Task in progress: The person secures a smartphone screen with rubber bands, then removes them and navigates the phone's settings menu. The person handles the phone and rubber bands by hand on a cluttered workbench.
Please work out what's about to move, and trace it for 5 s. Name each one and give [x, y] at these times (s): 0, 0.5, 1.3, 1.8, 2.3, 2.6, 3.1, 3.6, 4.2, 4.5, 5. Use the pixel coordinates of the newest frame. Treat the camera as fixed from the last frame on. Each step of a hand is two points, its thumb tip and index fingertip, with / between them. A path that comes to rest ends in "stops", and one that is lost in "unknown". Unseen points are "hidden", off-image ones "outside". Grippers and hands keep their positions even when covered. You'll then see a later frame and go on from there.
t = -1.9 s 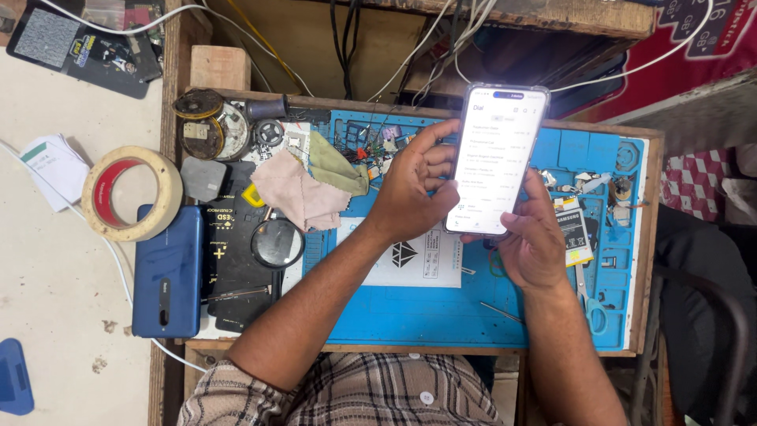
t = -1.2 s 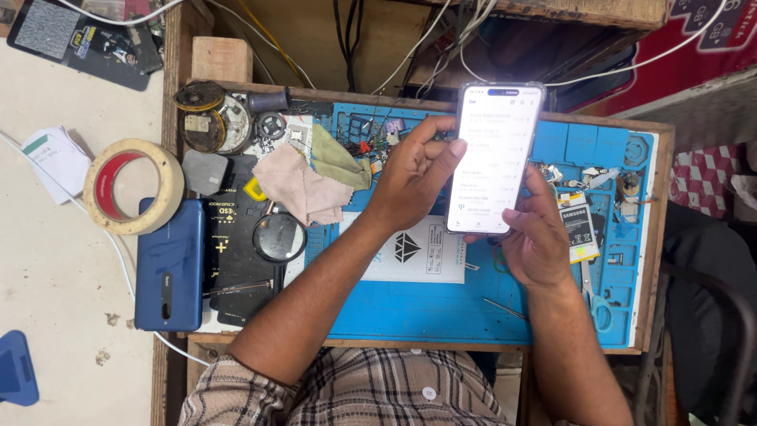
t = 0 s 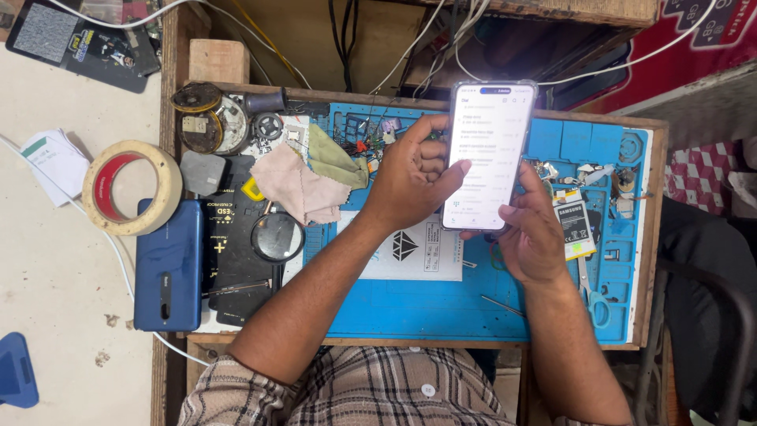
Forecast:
left hand: [466, 166]/[460, 126] [445, 160]/[461, 127] [466, 176]/[462, 119] [464, 163]/[463, 128] [465, 160]/[462, 135] [463, 158]/[466, 129] [465, 158]/[463, 131] [466, 164]/[462, 130] [449, 142]/[462, 131] [439, 141]/[461, 126] [456, 163]/[464, 126]

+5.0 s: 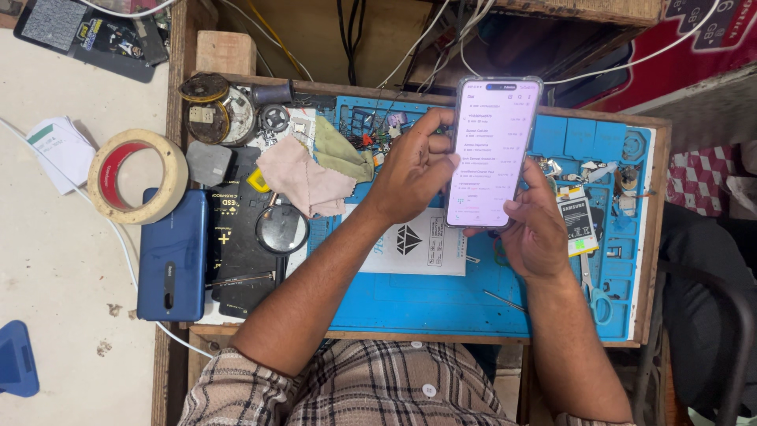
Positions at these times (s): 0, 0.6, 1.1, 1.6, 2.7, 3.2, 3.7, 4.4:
left hand: [460, 159]/[468, 122] [467, 150]/[468, 128] [470, 164]/[465, 129] [466, 151]/[466, 133] [463, 147]/[467, 132] [443, 142]/[466, 132] stops

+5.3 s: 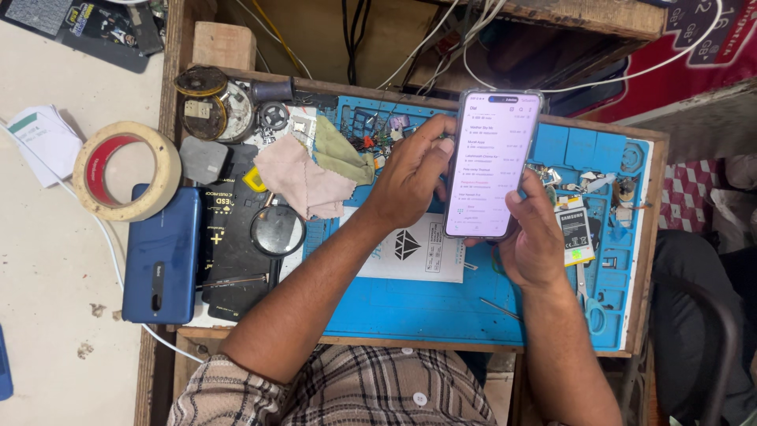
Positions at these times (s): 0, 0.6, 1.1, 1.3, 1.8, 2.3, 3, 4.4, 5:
smartphone in clear case: [493, 164] [496, 160] [500, 159] [499, 158] [500, 159] [502, 161] [532, 158] [628, 118] [612, 123]
left hand: [447, 144]/[468, 139] [448, 167]/[467, 108] [451, 172]/[472, 100] [449, 172]/[472, 100] [448, 175]/[472, 102] [454, 175]/[480, 101] [450, 104]/[465, 73] [517, 101]/[571, 121] [512, 77]/[578, 94]
right hand: [513, 195]/[493, 166] [496, 213]/[500, 158] [516, 190]/[500, 163] [501, 205]/[500, 160] [503, 206]/[502, 164] [510, 194]/[501, 166] [544, 179]/[559, 149] [665, 142]/[651, 106] [641, 149]/[638, 115]

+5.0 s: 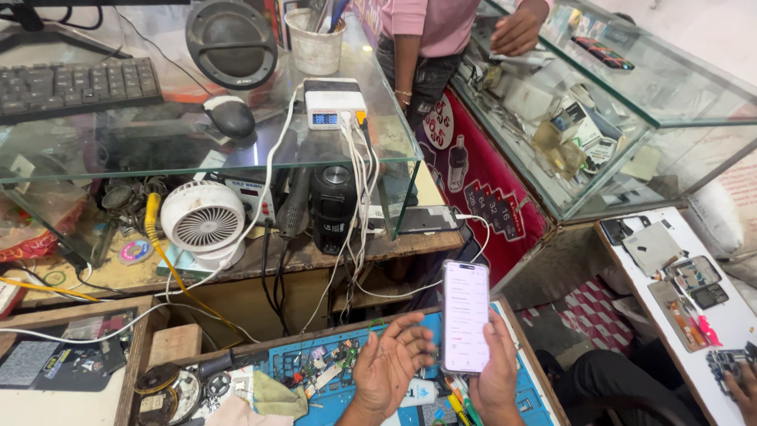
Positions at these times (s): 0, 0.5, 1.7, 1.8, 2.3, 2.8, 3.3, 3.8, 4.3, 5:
smartphone in clear case: [466, 318] [424, 362] [411, 355] stops
left hand: [371, 328]/[421, 317] [383, 332]/[440, 326] [374, 333]/[426, 323] stops
right hand: [490, 328]/[479, 307] [446, 376]/[457, 330] [415, 403]/[414, 353] [415, 403]/[414, 355] [410, 401]/[417, 344] [411, 407]/[412, 367] [412, 394]/[419, 339] [409, 417]/[418, 382] [410, 418]/[420, 369] [403, 414]/[414, 362]

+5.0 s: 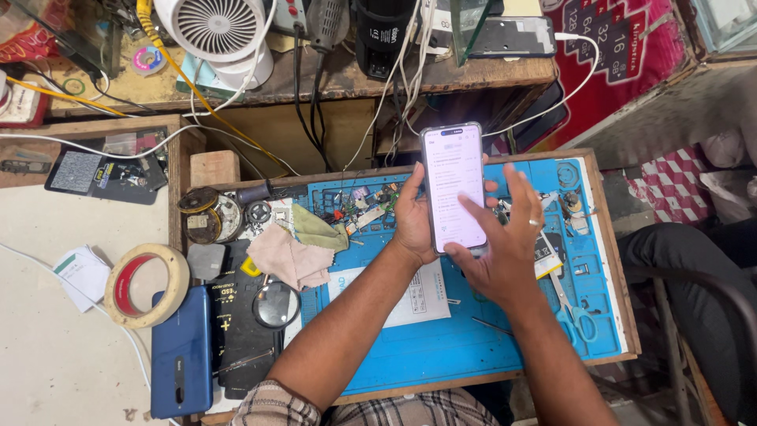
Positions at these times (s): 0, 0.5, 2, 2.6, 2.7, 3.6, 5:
right hand: [441, 245]/[462, 196] [445, 251]/[462, 220] [443, 242]/[470, 189] [444, 259]/[462, 223] [441, 251]/[462, 210] [444, 253]/[473, 193] [453, 263]/[466, 224]

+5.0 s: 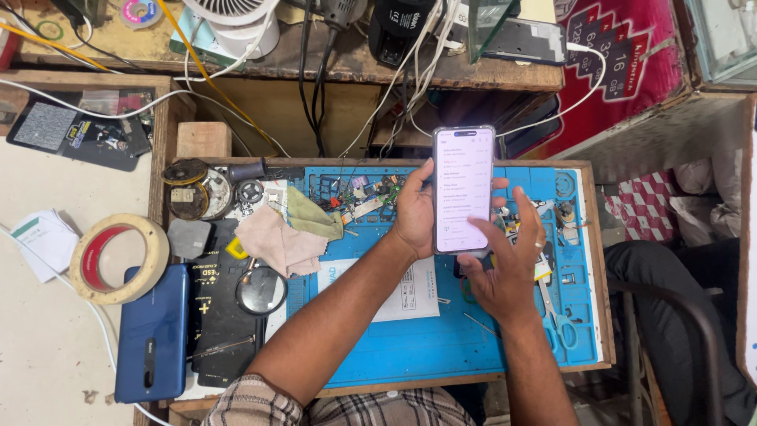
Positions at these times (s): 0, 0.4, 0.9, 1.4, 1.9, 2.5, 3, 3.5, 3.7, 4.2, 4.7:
right hand: [458, 255]/[471, 217] [461, 253]/[476, 209] [459, 242]/[476, 202] [458, 243]/[470, 211] [454, 256]/[469, 226] [454, 256]/[475, 210] [449, 263]/[474, 209] [451, 253]/[483, 197] [452, 263]/[474, 209] stops

